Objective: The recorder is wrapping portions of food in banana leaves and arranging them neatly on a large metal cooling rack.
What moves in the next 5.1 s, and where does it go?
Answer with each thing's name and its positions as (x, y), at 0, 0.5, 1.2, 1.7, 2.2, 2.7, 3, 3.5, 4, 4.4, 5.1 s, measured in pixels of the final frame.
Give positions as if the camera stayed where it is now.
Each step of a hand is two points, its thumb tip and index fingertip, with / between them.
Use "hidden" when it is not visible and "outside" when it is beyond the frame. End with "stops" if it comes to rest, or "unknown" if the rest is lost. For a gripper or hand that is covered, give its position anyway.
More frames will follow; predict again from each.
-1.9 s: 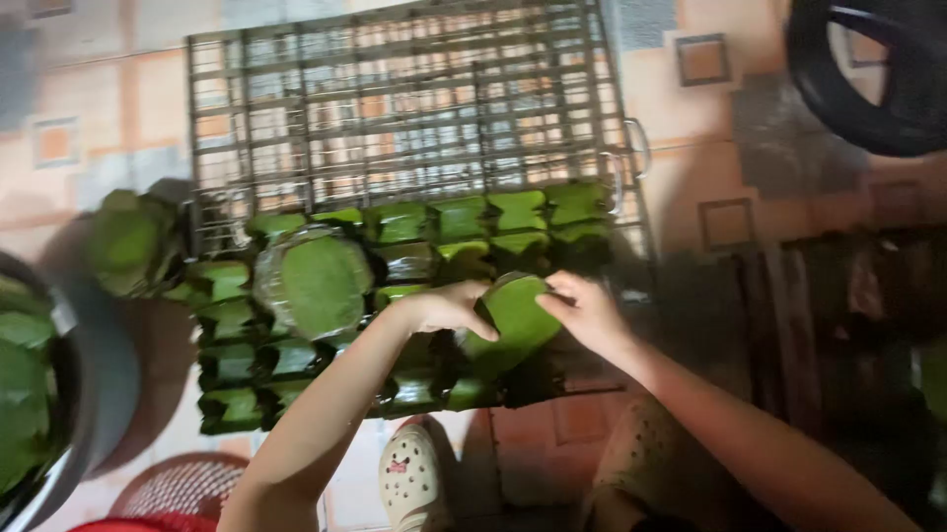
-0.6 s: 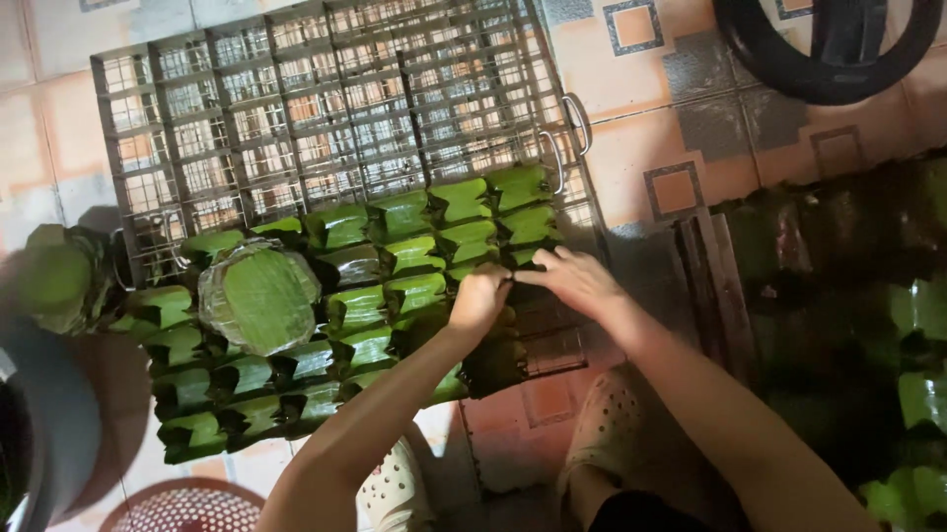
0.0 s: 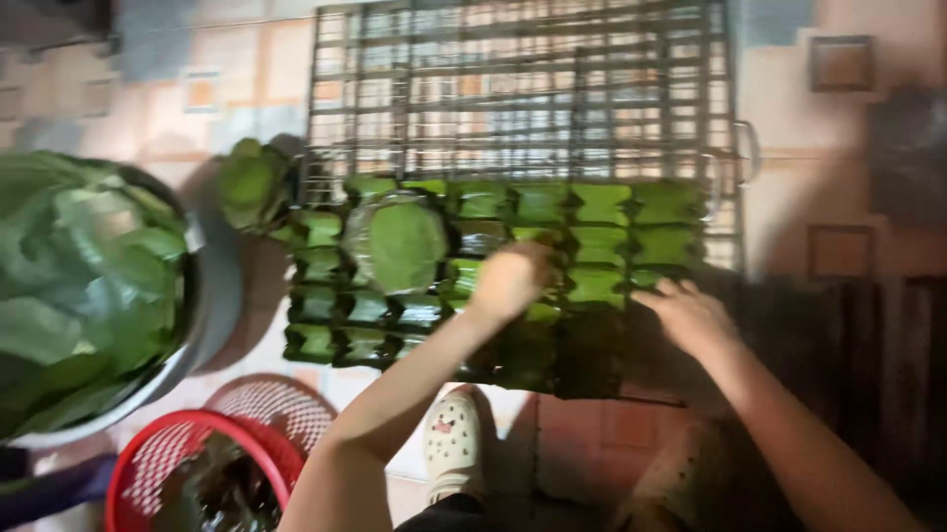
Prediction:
cut banana leaf piece: (663, 282) (701, 283) stops
cut banana leaf piece: (402, 245) (407, 239) (676, 347) (673, 324) (692, 331) (690, 325) (700, 315) (708, 325) stops
cut banana leaf piece: hidden hidden (439, 234) (439, 234) (439, 234) (439, 234) (439, 234) (439, 236) (638, 397) (698, 360) (687, 374)
left hand: (541, 271)/(544, 256) (421, 244)/(366, 226) (648, 370)/(664, 325) (704, 350)/(720, 312) (683, 361)/(705, 317) (672, 341)/(668, 327) (531, 238)/(537, 230) (437, 238)/(420, 205) (633, 404)/(645, 381) (699, 386)/(722, 353) (641, 382)/(644, 357)
right hand: (670, 317)/(635, 295) (674, 311)/(636, 295) (698, 335)/(709, 332) (706, 328)/(709, 322) (713, 347)/(699, 335) (699, 338)/(666, 333) (701, 340)/(668, 331) (718, 345)/(673, 329) (664, 398)/(670, 366) (708, 371)/(719, 365) (726, 394)/(697, 372)

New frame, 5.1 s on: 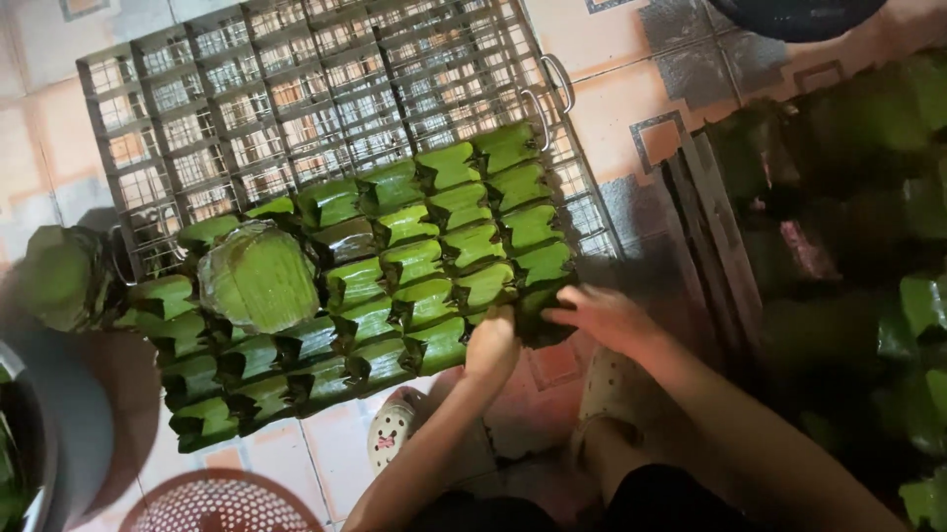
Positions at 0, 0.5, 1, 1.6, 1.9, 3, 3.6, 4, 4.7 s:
metal grid rack with handles: (333, 204) (333, 204) (350, 195) (365, 210) (328, 197) stops
cut banana leaf piece: (545, 313) (544, 303) (564, 302) hidden hidden hidden hidden hidden hidden
cut banana leaf piece: (266, 279) (266, 279) (266, 279) (266, 279) (269, 286) (257, 198) stops
cut banana leaf piece: hidden hidden hidden hidden hidden (265, 286) (265, 286) (254, 292) (193, 220)
left hand: (515, 337)/(509, 313) (519, 331)/(522, 327) (312, 418)/(323, 392) (269, 360)/(244, 342) (292, 306)/(241, 286) (264, 212)/(258, 179) (239, 211)/(243, 206) (209, 268)/(200, 242) (236, 229)/(225, 202)
right hand: (577, 318)/(548, 309) (565, 330)/(558, 326) (522, 337)/(508, 332) (551, 344)/(551, 345) (390, 287)/(376, 278) (294, 193)/(291, 191) (270, 232)/(259, 227) (283, 289)/(285, 263) (237, 211)/(240, 202)

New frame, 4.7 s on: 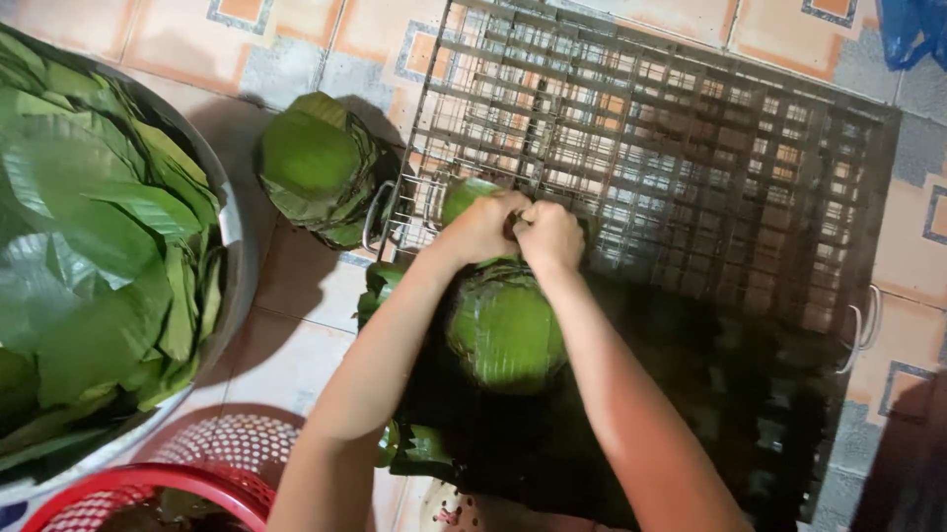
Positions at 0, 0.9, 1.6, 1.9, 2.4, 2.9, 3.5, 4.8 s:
cut banana leaf piece: (476, 207) (493, 212) stops
cut banana leaf piece: (507, 331) (507, 331) (443, 288) (426, 259) (413, 248) (409, 243) (416, 252) (413, 251)
cut banana leaf piece: hidden hidden (509, 335) (509, 335) (509, 335) (509, 335) (499, 332) (418, 202)
left hand: (516, 247)/(527, 217) (461, 220)/(468, 218) (416, 318)/(427, 293) (420, 261)/(425, 239) (380, 262)/(391, 218) (392, 253)/(390, 243) (385, 263)/(396, 258) (381, 214)/(395, 167)
right hand: (521, 225)/(527, 218) (499, 265)/(478, 257) (453, 265)/(451, 254) (443, 252)/(441, 246) (451, 255)/(438, 248) (429, 263)/(405, 253) (492, 333)/(510, 289) (469, 212)/(452, 202)

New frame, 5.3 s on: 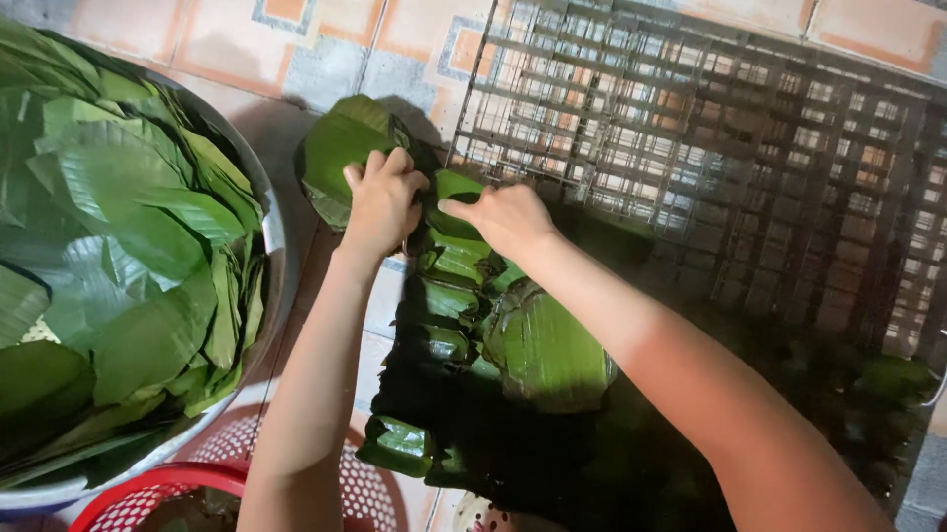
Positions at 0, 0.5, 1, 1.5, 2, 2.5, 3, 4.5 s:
cut banana leaf piece: (457, 259) (457, 259) (447, 255) (478, 248) stops
cut banana leaf piece: (456, 201) (449, 197) (484, 198) stops
cut banana leaf piece: (556, 346) (556, 346) (556, 346) (558, 333) (605, 347) (690, 269) (708, 257) (723, 257)
cut banana leaf piece: hidden hidden hidden hidden hidden (604, 337) (604, 337) (586, 328)
left hand: (414, 205)/(424, 188) (428, 199)/(430, 204) (419, 258)/(418, 252) (542, 379)/(530, 348) (587, 364)/(550, 320) (727, 266)/(745, 234) (684, 247)/(707, 230) (549, 348)/(539, 302)
right hand: (487, 208)/(443, 205) (480, 219)/(462, 205) (475, 274)/(484, 265) (568, 359)/(610, 325) (636, 334)/(649, 312) (731, 262)/(734, 253) (735, 265)/(732, 265) (603, 340)/(610, 274)

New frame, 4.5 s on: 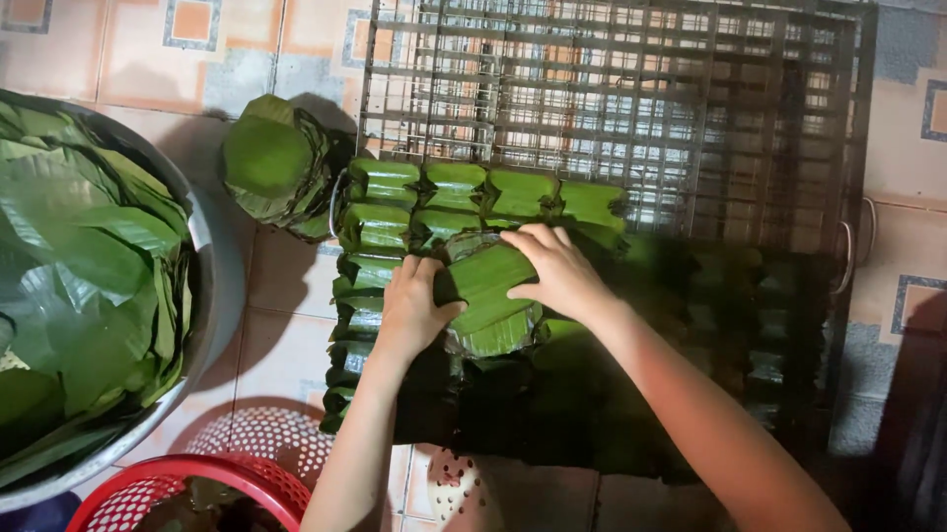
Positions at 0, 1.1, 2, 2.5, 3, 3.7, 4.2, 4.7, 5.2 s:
cut banana leaf piece: (485, 284) (640, 205) (611, 198) (621, 197) (649, 209) stops
cut banana leaf piece: hidden (568, 281) (568, 281) (522, 285) (472, 283) (745, 223) (752, 226) (763, 224) (715, 214)
left hand: (460, 308)/(444, 268) (661, 238)/(672, 188) (602, 204)/(604, 194) (503, 266)/(486, 254) (464, 300)/(443, 295) (732, 246)/(743, 207) (664, 222)/(676, 202) (701, 231)/(705, 214) (609, 230)/(617, 208)
right hand: (509, 295)/(506, 235) (664, 211)/(661, 204) (622, 213)/(607, 207) (660, 217)/(626, 204) (702, 252)/(673, 240) (719, 228)/(721, 219) (719, 234)/(703, 219) (707, 232)/(669, 228) (698, 226)/(659, 220)

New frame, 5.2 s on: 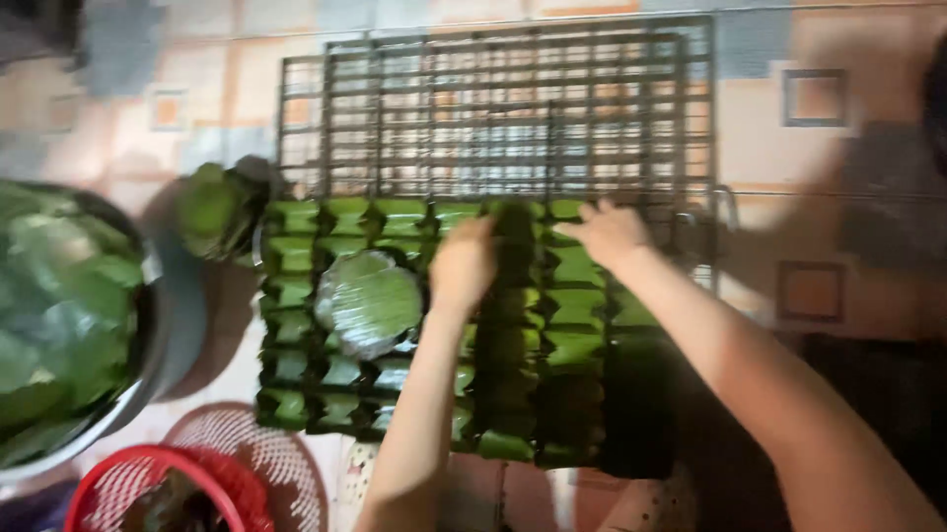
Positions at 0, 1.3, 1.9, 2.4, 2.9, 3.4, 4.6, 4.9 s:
metal grid rack with handles: (471, 236) (471, 236) (471, 236) (471, 236) (471, 236) (471, 236) (492, 273) (488, 282)
stack of cut banana leaves: (368, 304) (368, 304) (368, 304) (368, 304) (368, 304) (368, 304) (368, 304) (387, 320)
cut banana leaf piece: (570, 220) (604, 247) stops
cut banana leaf piece: (374, 301) (675, 225) (683, 230) (678, 224) (687, 228) (657, 273) stops
left hand: (482, 242)/(488, 222) (673, 229)/(689, 203) (644, 236)/(666, 209) (646, 232)/(648, 224) (629, 257)/(646, 229) (349, 446)/(366, 426) (335, 407)/(336, 402) (379, 350)/(373, 321)
right hand: (587, 234)/(556, 231) (691, 230)/(691, 224) (687, 230)/(683, 231) (683, 236)/(643, 239) (668, 245)/(668, 240) (598, 373)/(563, 349) (551, 414)/(534, 388) (431, 311)/(445, 292)

